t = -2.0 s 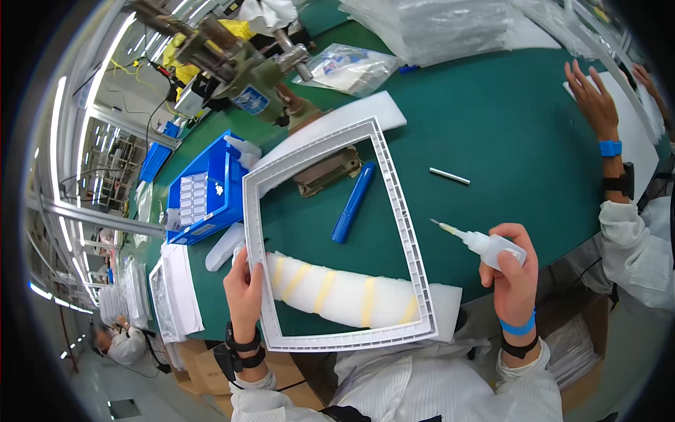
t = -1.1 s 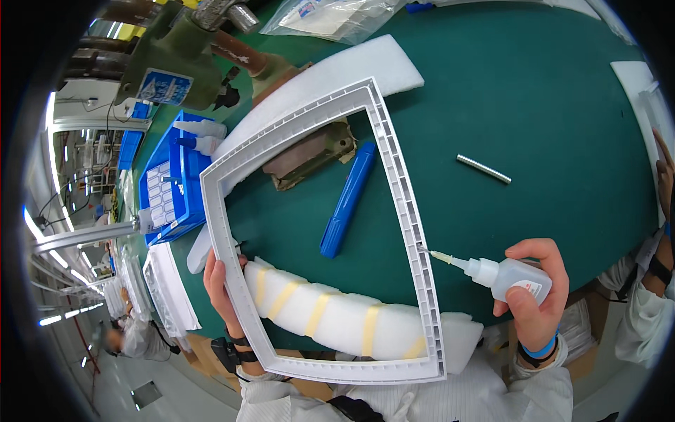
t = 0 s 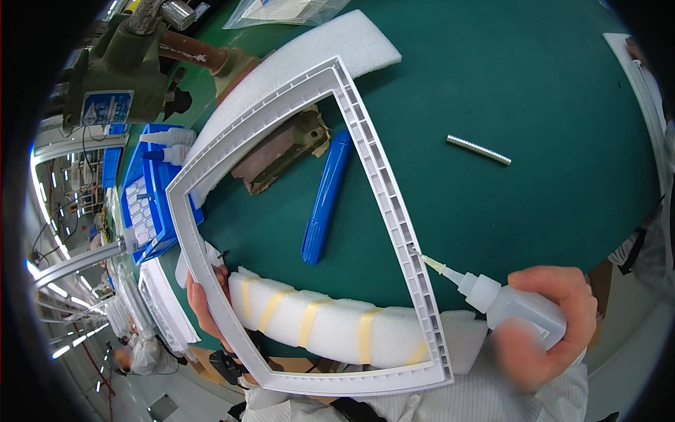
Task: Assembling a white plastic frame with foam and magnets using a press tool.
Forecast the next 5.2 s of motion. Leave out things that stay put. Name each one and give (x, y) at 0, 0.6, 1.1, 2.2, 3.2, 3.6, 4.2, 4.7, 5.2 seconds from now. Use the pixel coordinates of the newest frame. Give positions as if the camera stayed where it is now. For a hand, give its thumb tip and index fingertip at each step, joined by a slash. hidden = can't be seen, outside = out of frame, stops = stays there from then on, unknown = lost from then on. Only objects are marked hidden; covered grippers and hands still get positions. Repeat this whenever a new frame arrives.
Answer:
white plastic frame: (308, 237) (313, 236) (338, 231) (302, 250) (521, 282) (594, 102) (590, 114) stops
small glue bottle with nozzle: (512, 306) (535, 295) (623, 307) outside (398, 2) (389, 5) stops
silver rod of stacked magnets: (479, 150) (479, 150) (479, 150) (479, 150) (479, 150) (479, 150) (479, 150) (479, 150) (440, 193)
left hand: (191, 286)/(205, 264) (197, 282)/(209, 259) (194, 257)/(197, 233) (222, 260)/(202, 229) (280, 319)/(257, 288) (291, 339)/(276, 305) (279, 332)/(277, 300) (252, 286)/(247, 277) (248, 269)/(246, 263)
right hand: (490, 328)/(518, 277) (544, 318)/(544, 250) (637, 290)/(620, 198) (426, 17)/outside (638, 190)/(631, 193) (629, 91)/(632, 91) (583, 41)/(581, 32) (452, 126)/(451, 118) (447, 189)/(448, 179)

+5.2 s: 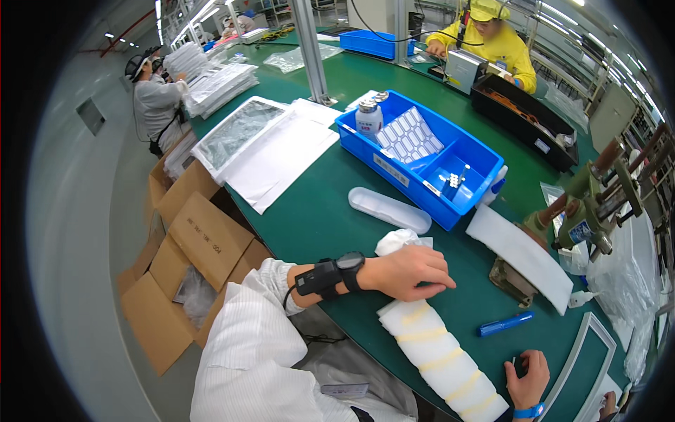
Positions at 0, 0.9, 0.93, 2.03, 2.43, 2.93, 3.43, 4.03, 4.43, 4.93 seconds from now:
silver rod of stacked magnets: (514, 363) (511, 182) (507, 171) (485, 161) (482, 158) (486, 155) (486, 139) (501, 144) (516, 139) (524, 163)
left hand: (439, 288)/(448, 287) (476, 188)/(464, 183) (475, 188)/(464, 185) (460, 192)/(457, 192) (453, 194)/(451, 193) (454, 195)/(454, 189) (460, 194)/(459, 194) (461, 198)/(464, 186) (471, 186)/(464, 177) (468, 174)/(461, 175)
right hand: (516, 364)/(524, 362) (517, 187)/(521, 183) (510, 177)/(515, 173) (484, 152)/(484, 159) (482, 148)/(482, 156) (490, 140)/(489, 148) (497, 112)/(495, 122) (524, 113)/(517, 120) (538, 109)/(531, 114) (509, 158)/(505, 158)

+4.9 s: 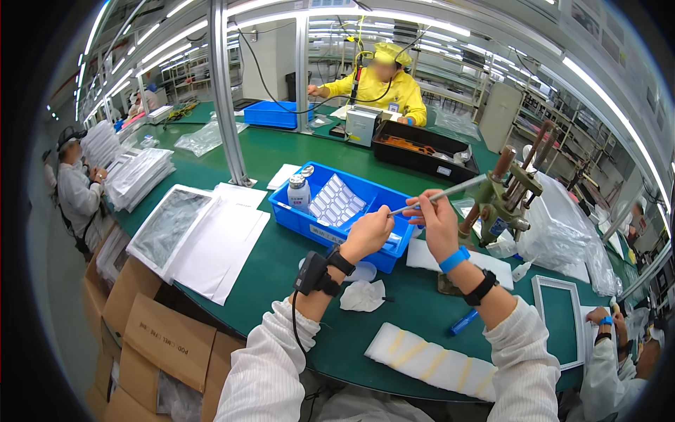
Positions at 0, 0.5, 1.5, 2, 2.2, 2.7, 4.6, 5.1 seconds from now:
silver rod of stacked magnets: (438, 195) (486, 258) (547, 307) (542, 304) (541, 303) (538, 303) (531, 295) (527, 301)
cardboard box with printed flap: (172, 367) (172, 367) (172, 367) (172, 367) (172, 367) (172, 367) (172, 367) (187, 371)
left hand: (391, 218)/(385, 221) (389, 221)/(386, 220) (382, 240)/(383, 233) (377, 233)/(372, 226) (380, 225)/(380, 213) (382, 223)/(382, 200) (182, 371)/(181, 376) (173, 323)/(176, 320)
right hand: (425, 196)/(421, 196) (469, 253)/(468, 247) (548, 302)/(540, 299) (542, 300)/(536, 296) (540, 300)/(535, 296) (539, 300)/(532, 297) (533, 288)/(537, 283) (530, 292)/(525, 293)

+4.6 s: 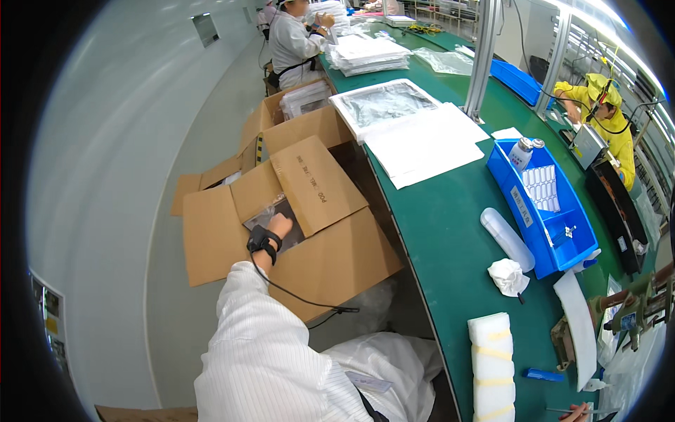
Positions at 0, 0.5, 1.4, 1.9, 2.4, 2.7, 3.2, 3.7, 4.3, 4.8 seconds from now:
stack of white frames in a plastic bag: hidden hidden hidden hidden (319, 198) (334, 185) (305, 151) (263, 47) (408, 65) (434, 70)
cardboard box with printed flap: (285, 227) (310, 218) (290, 218) (290, 218) (288, 214) (296, 210) (288, 213) (304, 227) stops
left hand: (295, 216)/(290, 219) (324, 177)/(327, 178) (321, 185)/(324, 185) (331, 185)/(334, 184) (331, 178)/(334, 176) (335, 169)/(339, 167) (307, 146)/(311, 140) (228, 77)/(239, 58) (396, 86)/(399, 71) (425, 107)/(424, 86)
right hand: (582, 407)/(586, 408) (580, 407)/(576, 404) (579, 404)/(576, 401) (581, 405)/(578, 400) (581, 408)/(579, 404) (582, 406)/(583, 404) (584, 406)/(584, 404) (582, 398)/(583, 394) (582, 400)/(578, 395) (582, 402)/(578, 396)

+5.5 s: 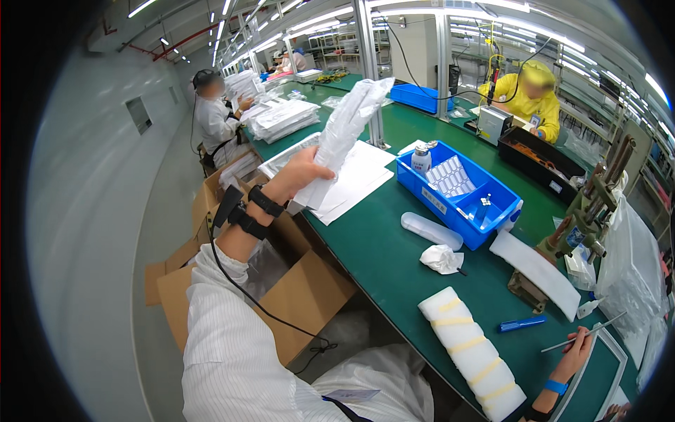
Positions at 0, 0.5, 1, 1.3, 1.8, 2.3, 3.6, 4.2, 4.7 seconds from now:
stack of white frames in a plastic bag: (340, 142) (363, 157) (350, 182) (347, 188) (344, 182) stops
left hand: (334, 176)/(335, 156) (343, 187)/(346, 171) (319, 219)/(323, 198) (322, 226)/(324, 211) (337, 215)/(340, 208) (358, 217)/(355, 201) (447, 211)/(454, 195) (468, 209)/(467, 197) (477, 203)/(478, 188)

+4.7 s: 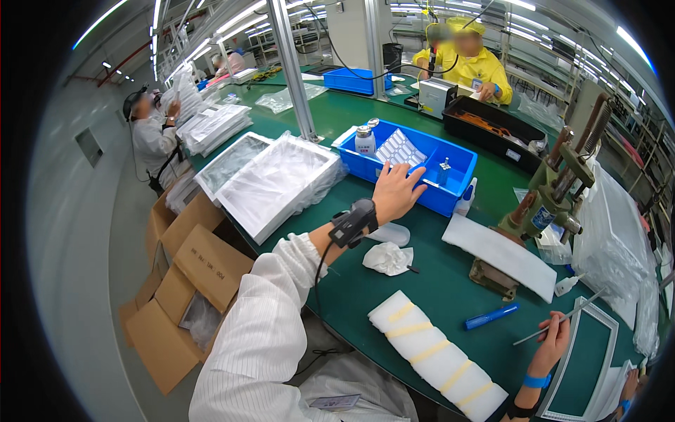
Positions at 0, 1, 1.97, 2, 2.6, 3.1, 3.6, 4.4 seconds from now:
silver rod of stacked magnets: (559, 321) (569, 309) (560, 304) (560, 305) hidden hidden hidden (560, 299)
cardboard box with printed flap: (198, 306) (198, 306) (193, 308) (195, 305) (208, 307) (205, 305) (205, 298) (222, 309)
left hand: (422, 187)/(421, 170) (220, 319)/(223, 317) (209, 253)/(204, 247) (214, 257)/(209, 251) (229, 300)/(219, 291) (223, 278)/(209, 266) (196, 275)/(179, 257) (219, 290)/(213, 281)
right hand: (558, 315)/(551, 313) (568, 305)/(568, 298) (554, 313)/(554, 301) (554, 314)/(555, 301) (555, 307)/(553, 313) (560, 308)/(557, 311) (557, 321)/(554, 312) (548, 315)/(542, 316)

